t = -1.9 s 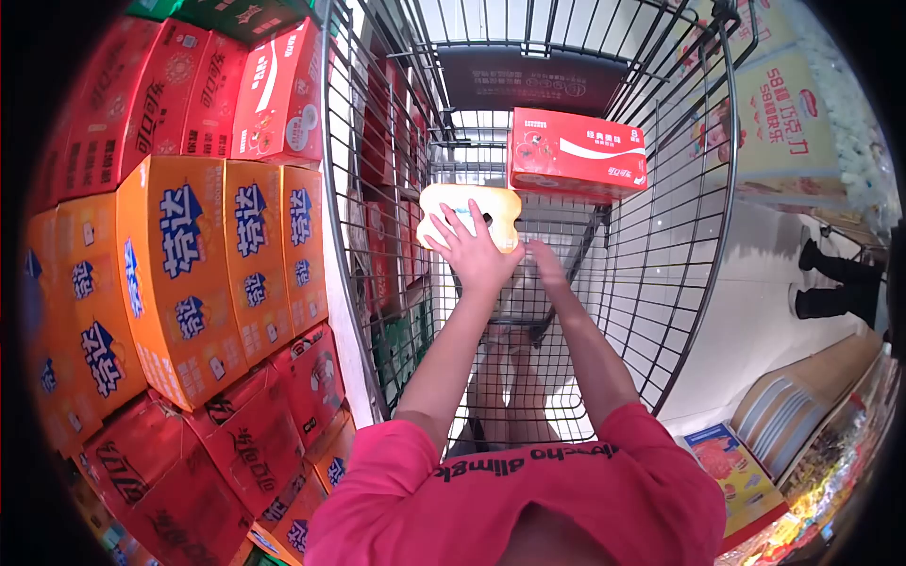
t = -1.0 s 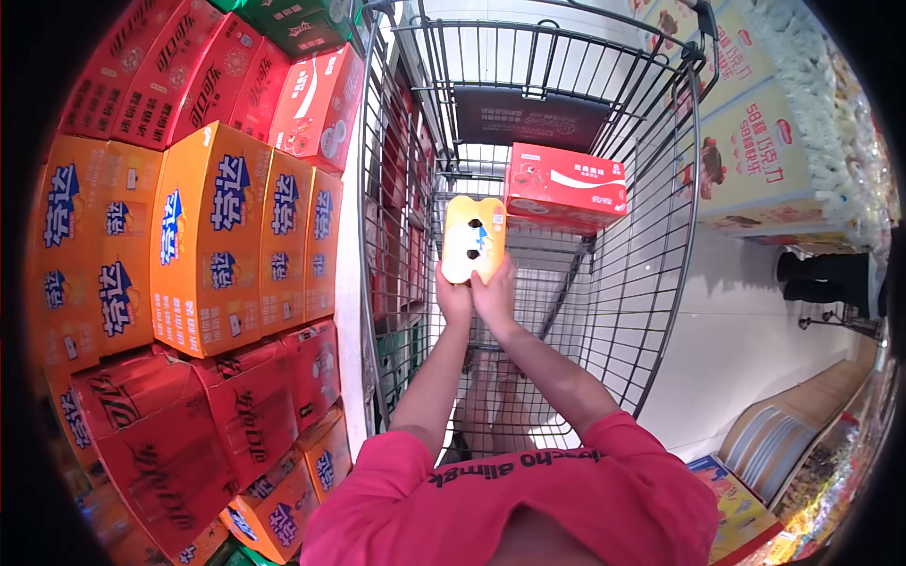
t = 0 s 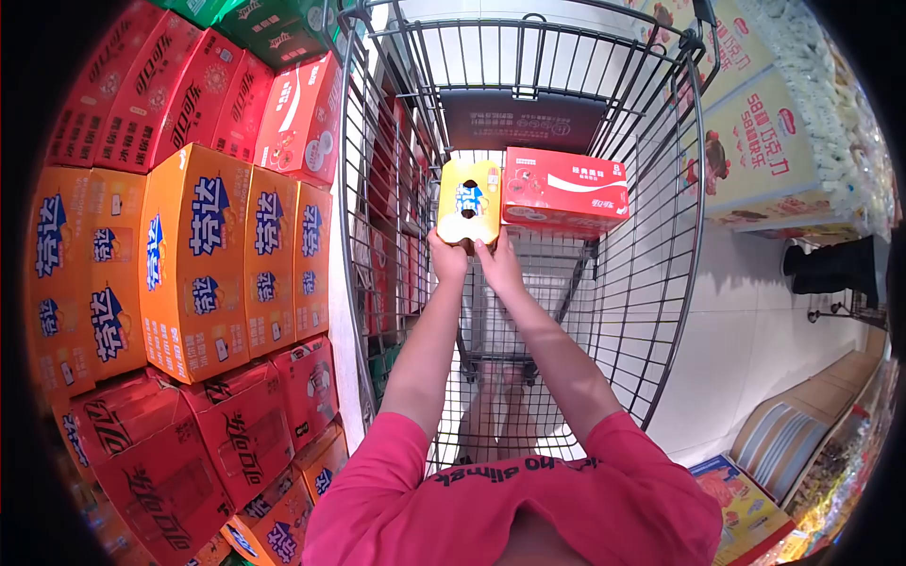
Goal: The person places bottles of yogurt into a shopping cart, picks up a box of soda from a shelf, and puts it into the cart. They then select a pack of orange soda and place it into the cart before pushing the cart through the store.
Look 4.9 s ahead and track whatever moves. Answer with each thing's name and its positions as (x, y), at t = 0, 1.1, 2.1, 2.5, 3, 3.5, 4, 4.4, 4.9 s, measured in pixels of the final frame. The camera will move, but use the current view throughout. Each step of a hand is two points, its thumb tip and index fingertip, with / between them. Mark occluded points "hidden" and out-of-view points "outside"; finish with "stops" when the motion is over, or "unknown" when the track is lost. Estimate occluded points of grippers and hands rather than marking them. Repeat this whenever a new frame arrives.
orange Fanta multipack: (469, 202) (462, 247) (462, 247) (462, 247) (462, 247) (462, 247) (462, 247) (447, 365) (449, 377)
wire shopping cart: (521, 266) (547, 405) (504, 515) (584, 553) (578, 548) outside outside outside outside
left hand: (461, 240)/(437, 226) (455, 469)/(442, 456) (455, 508)/(441, 495) (465, 528)/(434, 515) (472, 540)/(446, 531) (452, 539)/(432, 532) (503, 560)/outside outside outside
right hand: (477, 239)/(501, 224) (572, 476)/(581, 463) (572, 491)/(589, 480) (584, 529)/(575, 515) (596, 528)/(571, 525) (603, 546)/(587, 541) (710, 217)/(723, 124) (663, 226)/(666, 210) (679, 257)/(679, 237)

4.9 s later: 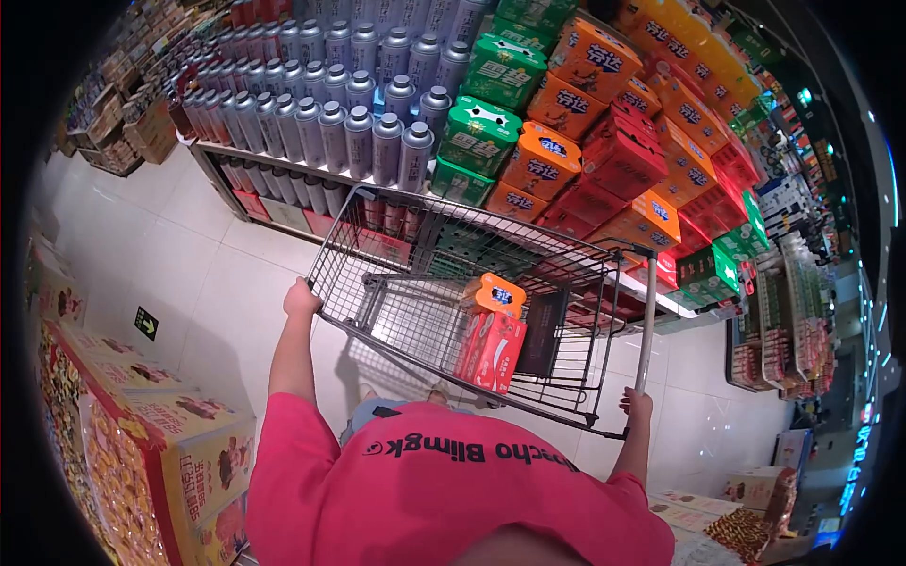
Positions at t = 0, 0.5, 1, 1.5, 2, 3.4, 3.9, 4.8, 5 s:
orange Fanta multipack: (495, 296) (479, 294) (445, 286) (409, 283) (374, 281) (245, 243) (216, 222) (182, 209) (176, 207)
wire shopping cart: (467, 308) (429, 321) (405, 321) (400, 343) (342, 338) (174, 251) (169, 208) (132, 189) (127, 185)
left hand: (317, 303)/(304, 288) (293, 319)/(278, 308) (393, 384)/(354, 360) (425, 401)/(402, 387) (369, 400)/(353, 380) (226, 341)/(221, 322) (164, 288)/(169, 305) (118, 274)/(121, 287) (109, 272)/(111, 284)
right hand: (627, 389)/(626, 395) (619, 385)/(618, 391) (581, 383)/(585, 380) (532, 392)/(537, 380) (472, 393)/(479, 381) (241, 327)/(259, 336) (221, 212)/(225, 201) (179, 177)/(188, 174) (167, 180)/(178, 180)

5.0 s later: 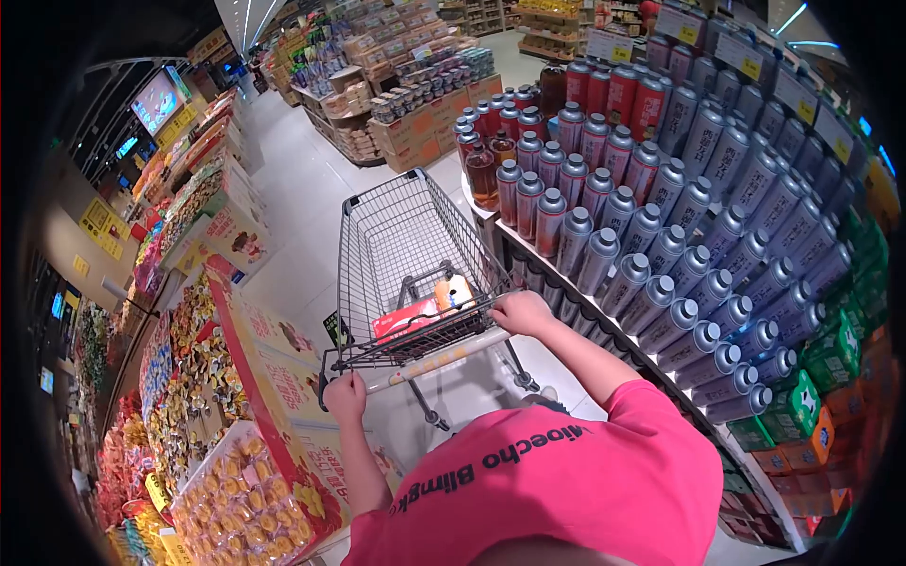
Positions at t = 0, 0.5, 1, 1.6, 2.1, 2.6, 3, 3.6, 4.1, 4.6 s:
orange Fanta multipack: (453, 294) (428, 247) (382, 214) (379, 185) (382, 162) (380, 147) (392, 140) (417, 123) (428, 105) (452, 98)
wire shopping cart: (413, 276) (390, 222) (359, 197) (365, 165) (373, 142) (373, 128) (388, 119) (416, 105) (428, 93) (451, 89)
left hand: (355, 372)/(353, 385) (352, 311)/(348, 313) (313, 260)/(312, 266) (303, 218)/(298, 224) (313, 179)/(307, 184) (325, 155)/(322, 158) (340, 141)/(337, 145) (366, 121)/(364, 124) (391, 109)/(388, 111) (396, 96)/(391, 93)
right hand: (491, 315)/(502, 315) (452, 278)/(452, 276) (393, 241)/(398, 242) (354, 205)/(361, 209) (360, 179)/(362, 183) (361, 167)/(365, 169) (371, 155)/(375, 157) (392, 129)/(400, 134) (417, 118)/(427, 112) (444, 112)/(451, 115)

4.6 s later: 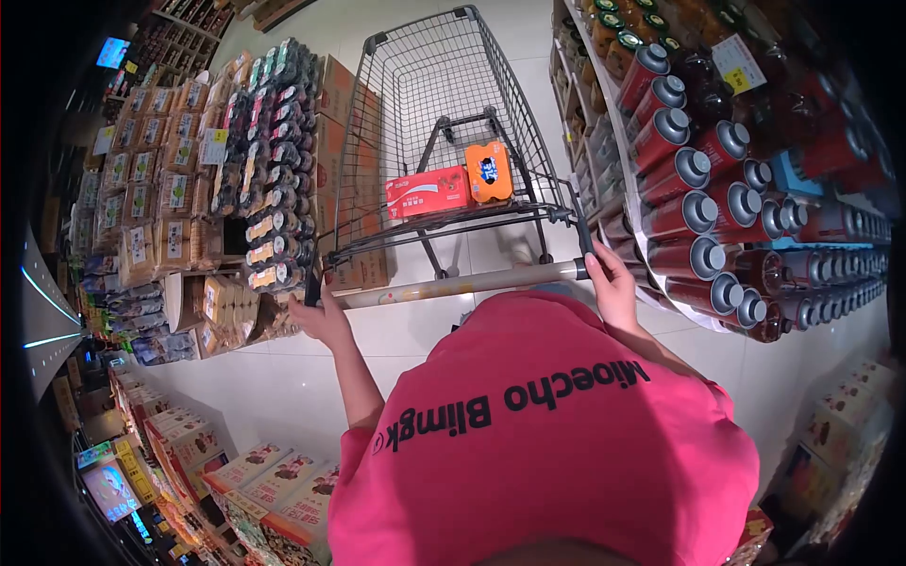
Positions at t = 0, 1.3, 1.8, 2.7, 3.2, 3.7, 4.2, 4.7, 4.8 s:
orange Fanta multipack: (488, 171) (421, 45) (412, 10) outside outside outside outside outside outside
wire shopping cart: (439, 146) (391, 33) (386, 0) outside outside outside outside outside outside
left hand: (326, 287)/(301, 289) (281, 168)/(286, 178) (288, 105)/(292, 112) (316, 22)/(317, 27) outside outside outside outside outside
right hand: (589, 259)/(589, 241) (515, 81)/(525, 82) (494, 28)/(500, 26) outside outside outside outside outside outside

